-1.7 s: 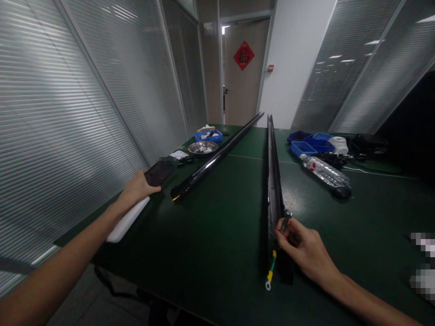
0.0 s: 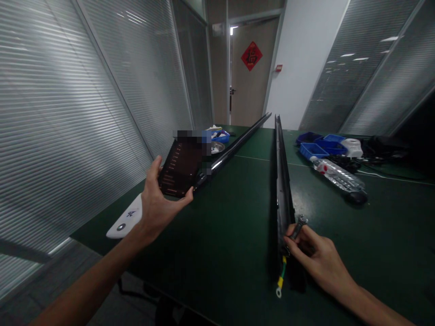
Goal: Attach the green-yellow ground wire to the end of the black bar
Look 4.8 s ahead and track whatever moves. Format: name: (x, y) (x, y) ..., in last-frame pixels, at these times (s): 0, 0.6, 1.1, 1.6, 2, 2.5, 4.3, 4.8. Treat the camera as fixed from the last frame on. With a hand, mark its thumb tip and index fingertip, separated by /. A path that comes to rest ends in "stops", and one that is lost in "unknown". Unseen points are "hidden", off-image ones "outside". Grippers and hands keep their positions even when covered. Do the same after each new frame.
small metal socket wrench: (298, 229) (296, 229) (298, 228) (299, 230) (298, 230) (296, 230) (290, 238) (285, 227)
left hand: (191, 189)/(158, 156) (191, 189)/(156, 156) (192, 190)/(159, 156) (192, 191)/(160, 158) (192, 191)/(160, 159) (190, 189)/(168, 160) unknown
right hand: (286, 239)/(287, 241) (286, 239)/(285, 238) (289, 236)/(284, 235) (288, 238)/(287, 241) (288, 238)/(286, 241) (287, 240)/(288, 243) (296, 239)/(278, 231) (293, 239)/(276, 232)

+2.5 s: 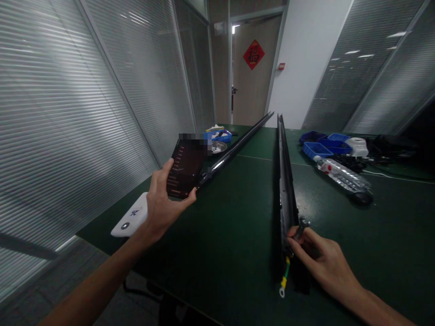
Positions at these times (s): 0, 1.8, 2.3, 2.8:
black smartphone: (186, 168) hidden hidden (225, 163)
small metal socket wrench: (300, 231) (293, 239) (288, 228) (291, 222)
right hand: (290, 240)/(291, 244) (299, 240)/(281, 231) (296, 239)/(279, 232) (237, 191)/(237, 172)

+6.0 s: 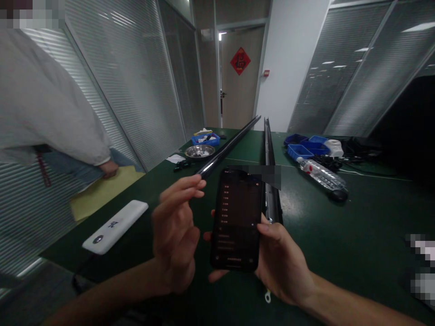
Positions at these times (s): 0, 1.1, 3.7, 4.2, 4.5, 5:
black smartphone: (237, 219) (242, 221) (161, 186) stops
green-yellow ground wire: (268, 290) (268, 290) (268, 290) (275, 269) (274, 269) (276, 276)
left hand: (199, 221)/(197, 188) (219, 216)/(224, 183) (181, 174)/(174, 159) (274, 319)/(278, 303) (264, 300)/(276, 299) (264, 247)/(275, 253)
right hand: (257, 224)/(233, 197) (256, 227)/(237, 203) (281, 234)/(271, 237) (278, 240)/(279, 244) (283, 245)/(283, 248) (296, 256)/(288, 267)

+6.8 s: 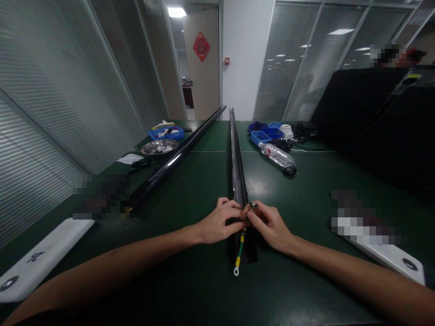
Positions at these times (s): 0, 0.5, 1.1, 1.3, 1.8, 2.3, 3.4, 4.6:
right hand: (247, 214)/(243, 218) (246, 216)/(246, 222) (247, 218)/(248, 223) (250, 215)/(248, 222) (251, 216)/(248, 225) (249, 215)/(247, 225) (248, 215)/(249, 222) (244, 222)/(254, 227)

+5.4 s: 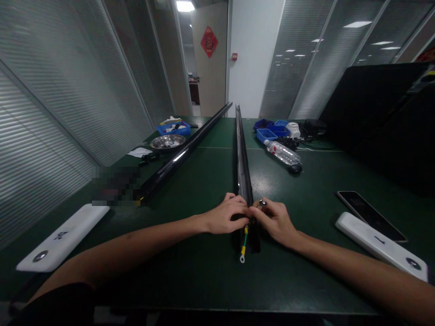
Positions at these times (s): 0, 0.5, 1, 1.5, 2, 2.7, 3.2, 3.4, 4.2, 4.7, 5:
small metal socket wrench: (260, 206) (256, 205) (249, 205) (249, 203) (249, 202) (251, 202) (251, 202) (255, 203) stops
right hand: (251, 210)/(255, 217) (249, 212)/(246, 215) (249, 212)/(246, 219) (247, 211)/(243, 215) (247, 210)/(243, 212) (247, 210)/(247, 215) (247, 209)/(250, 217) (247, 209)/(251, 215) (249, 208)/(250, 217) (251, 209)/(251, 218) (251, 208)/(253, 219)

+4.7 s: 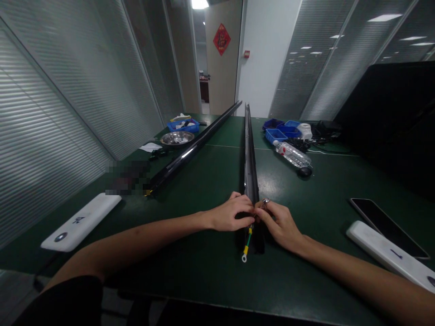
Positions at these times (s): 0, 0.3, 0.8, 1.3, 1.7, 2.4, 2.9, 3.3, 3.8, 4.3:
small metal socket wrench: (263, 205) (264, 205) (263, 206) (262, 208) (264, 211) (265, 216) (265, 216) (266, 211) stops
right hand: (257, 209)/(256, 218) (257, 208)/(258, 219) (256, 210)/(256, 220) (255, 212)/(253, 221) (265, 210)/(253, 214) (269, 216)/(261, 224) (266, 215)/(261, 223) (274, 206)/(262, 216) (273, 204)/(263, 214) (270, 203)/(259, 214)

